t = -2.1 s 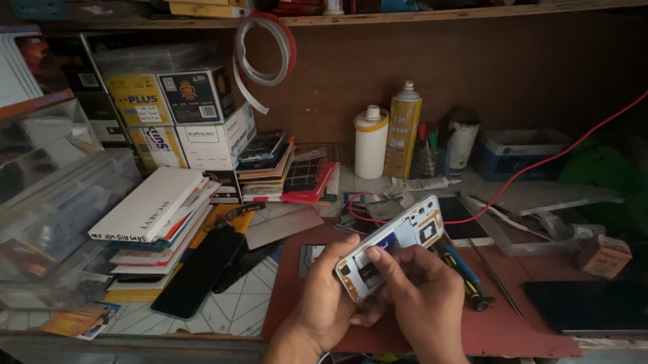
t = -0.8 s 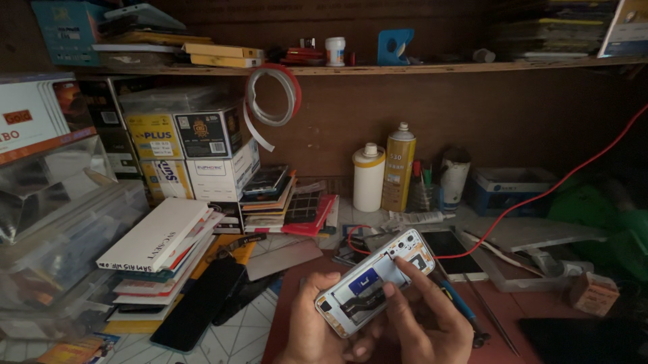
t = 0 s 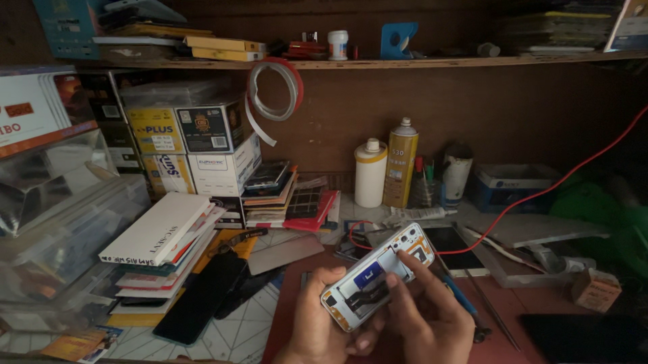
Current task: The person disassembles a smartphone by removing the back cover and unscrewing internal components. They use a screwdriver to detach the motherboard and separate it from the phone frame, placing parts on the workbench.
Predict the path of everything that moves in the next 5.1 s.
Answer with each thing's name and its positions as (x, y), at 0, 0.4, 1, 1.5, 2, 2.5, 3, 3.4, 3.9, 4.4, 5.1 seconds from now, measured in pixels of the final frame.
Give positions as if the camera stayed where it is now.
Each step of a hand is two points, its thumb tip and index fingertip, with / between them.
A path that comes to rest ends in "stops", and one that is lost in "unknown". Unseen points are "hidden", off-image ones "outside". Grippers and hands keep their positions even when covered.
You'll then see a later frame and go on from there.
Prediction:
smartphone with exposed internals: (377, 277) (378, 278) (376, 272) (406, 283) (411, 283) (396, 283) (404, 280) (400, 280) (393, 282) (383, 278) (388, 285)
white plastic phone frame: (379, 276) (381, 277) (377, 272) (406, 283) hidden hidden hidden hidden hidden hidden hidden
left hand: (334, 266)/(381, 286) (335, 267)/(380, 291) (343, 267)/(377, 296) (383, 286)/(402, 278) (350, 293)/(357, 253) (327, 276)/(339, 260) (345, 280)/(363, 283) (342, 292)/(359, 291) (326, 280)/(341, 271) (314, 269)/(328, 273) (323, 289)/(334, 282)
right hand: (392, 284)/(403, 258) (397, 287)/(406, 260) (388, 272)/(425, 240) (413, 268)/(432, 233) (429, 279)/(431, 242) (423, 272)/(425, 245) (442, 270)/(439, 248) (442, 262)/(436, 258) (446, 250)/(422, 251) (436, 257)/(410, 263) (436, 258)/(413, 267)

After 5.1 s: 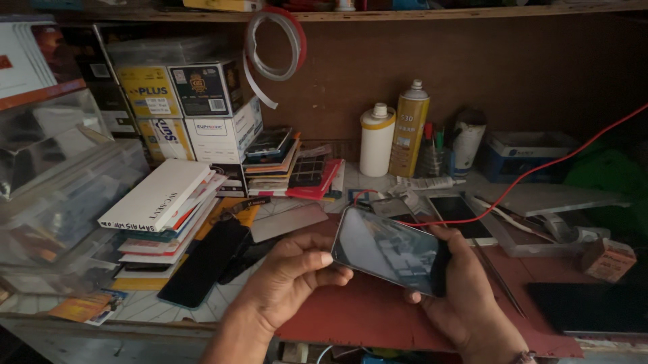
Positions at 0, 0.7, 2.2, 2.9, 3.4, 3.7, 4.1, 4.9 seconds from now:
smartphone with exposed internals: (389, 252) (389, 255) (404, 236) (380, 256) (356, 246) (371, 239) (374, 240) (374, 247)
left hand: (324, 255)/(335, 248) (323, 255)/(340, 261) (384, 251)/(380, 244) (357, 223)/(346, 201) (327, 228)/(328, 222) (377, 270)/(344, 217) (376, 279)/(345, 220) (381, 282)/(351, 229)
right hand: (438, 226)/(414, 234) (435, 227)/(413, 235) (451, 230)/(425, 228) (426, 225)/(407, 232) (398, 262)/(402, 220) (401, 263)/(412, 217) (395, 266)/(411, 209) (416, 252)/(411, 224)

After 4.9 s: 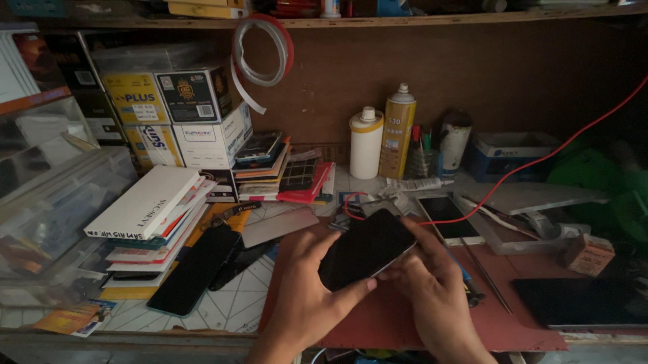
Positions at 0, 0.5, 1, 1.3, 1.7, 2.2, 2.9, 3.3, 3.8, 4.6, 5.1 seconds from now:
smartphone with exposed internals: (367, 250) (366, 250) (370, 253) (367, 256) (354, 255) (347, 265) (334, 281) (336, 286) (349, 261) (351, 260) (323, 240)
left hand: (374, 286)/(344, 232) (374, 280)/(343, 236) (374, 289)/(348, 238) (371, 291)/(350, 245) (358, 291)/(339, 243) (341, 304)/(334, 247) (309, 309)/(336, 241) (304, 307)/(337, 245) (336, 303)/(348, 247) (340, 262)/(350, 264) (306, 239)/(332, 245)
right hand: (409, 254)/(404, 226) (412, 249)/(403, 226) (411, 259)/(407, 229) (421, 251)/(408, 232) (420, 250)/(402, 239) (420, 253)/(398, 235) (395, 267)/(384, 260) (395, 264)/(385, 266) (413, 261)/(389, 221) (401, 251)/(384, 241) (426, 250)/(400, 225)

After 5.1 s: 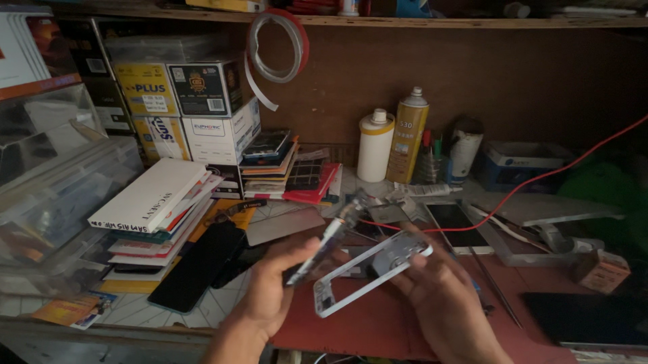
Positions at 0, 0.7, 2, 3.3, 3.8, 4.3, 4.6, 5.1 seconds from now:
smartphone with exposed internals: (327, 242) (287, 225) (320, 237) (343, 276) (344, 276) (345, 275) stops
white plastic phone frame: (373, 272) (345, 244) (328, 243) stops
left hand: (310, 240)/(335, 247) (267, 233)/(292, 228) (291, 236)/(328, 247) (326, 248)/(358, 285) (325, 249)/(365, 276) (326, 249)/(365, 273) (327, 256)/(365, 267) (334, 268)/(364, 269)
right hand: (432, 257)/(405, 231) (397, 258)/(396, 223) (407, 258)/(412, 226) (394, 279)/(394, 261) (393, 279)/(391, 259) (393, 278)/(391, 254) (394, 271)/(395, 251) (393, 270)/(389, 259)

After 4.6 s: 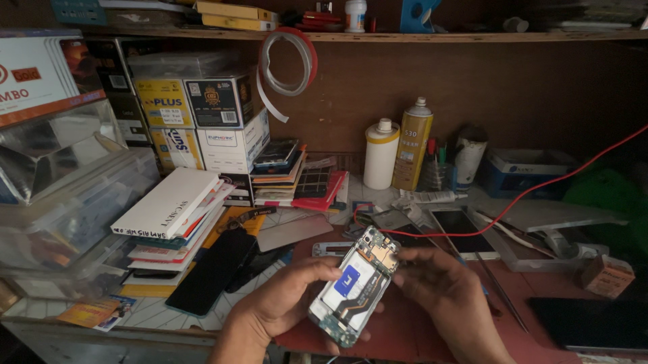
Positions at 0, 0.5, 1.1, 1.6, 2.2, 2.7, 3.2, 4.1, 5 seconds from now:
left hand: (334, 264)/(372, 275) (341, 276)/(371, 277) (343, 271)/(370, 274) (343, 271)/(370, 263) (346, 275)/(372, 264) (343, 275)/(370, 263) (343, 276)/(369, 260) (331, 257)/(364, 254) (330, 262)/(364, 244)
right hand: (400, 280)/(401, 260) (400, 279)/(396, 268) (396, 282)/(388, 261) (389, 286)/(379, 252) (395, 286)/(385, 261) stops

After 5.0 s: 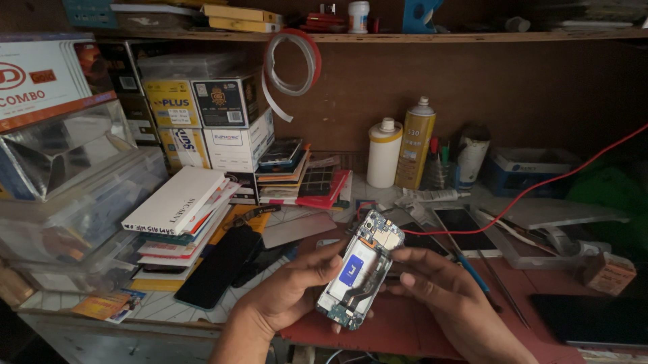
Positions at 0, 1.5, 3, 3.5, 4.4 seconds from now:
smartphone with exposed internals: (360, 270) (340, 253) (334, 244) (339, 250) (341, 254)
black and yellow screwdriver: (495, 305) (479, 291) (435, 249) (418, 264) (399, 279)
left hand: (334, 258)/(367, 241) (336, 261)/(339, 213) (330, 261)/(325, 208) (333, 274)/(326, 210) (337, 275)/(330, 213)
right hand: (408, 270)/(391, 257) (484, 278)/(488, 273) (423, 256)/(425, 246) (416, 273)/(456, 229) (402, 287)/(423, 250)

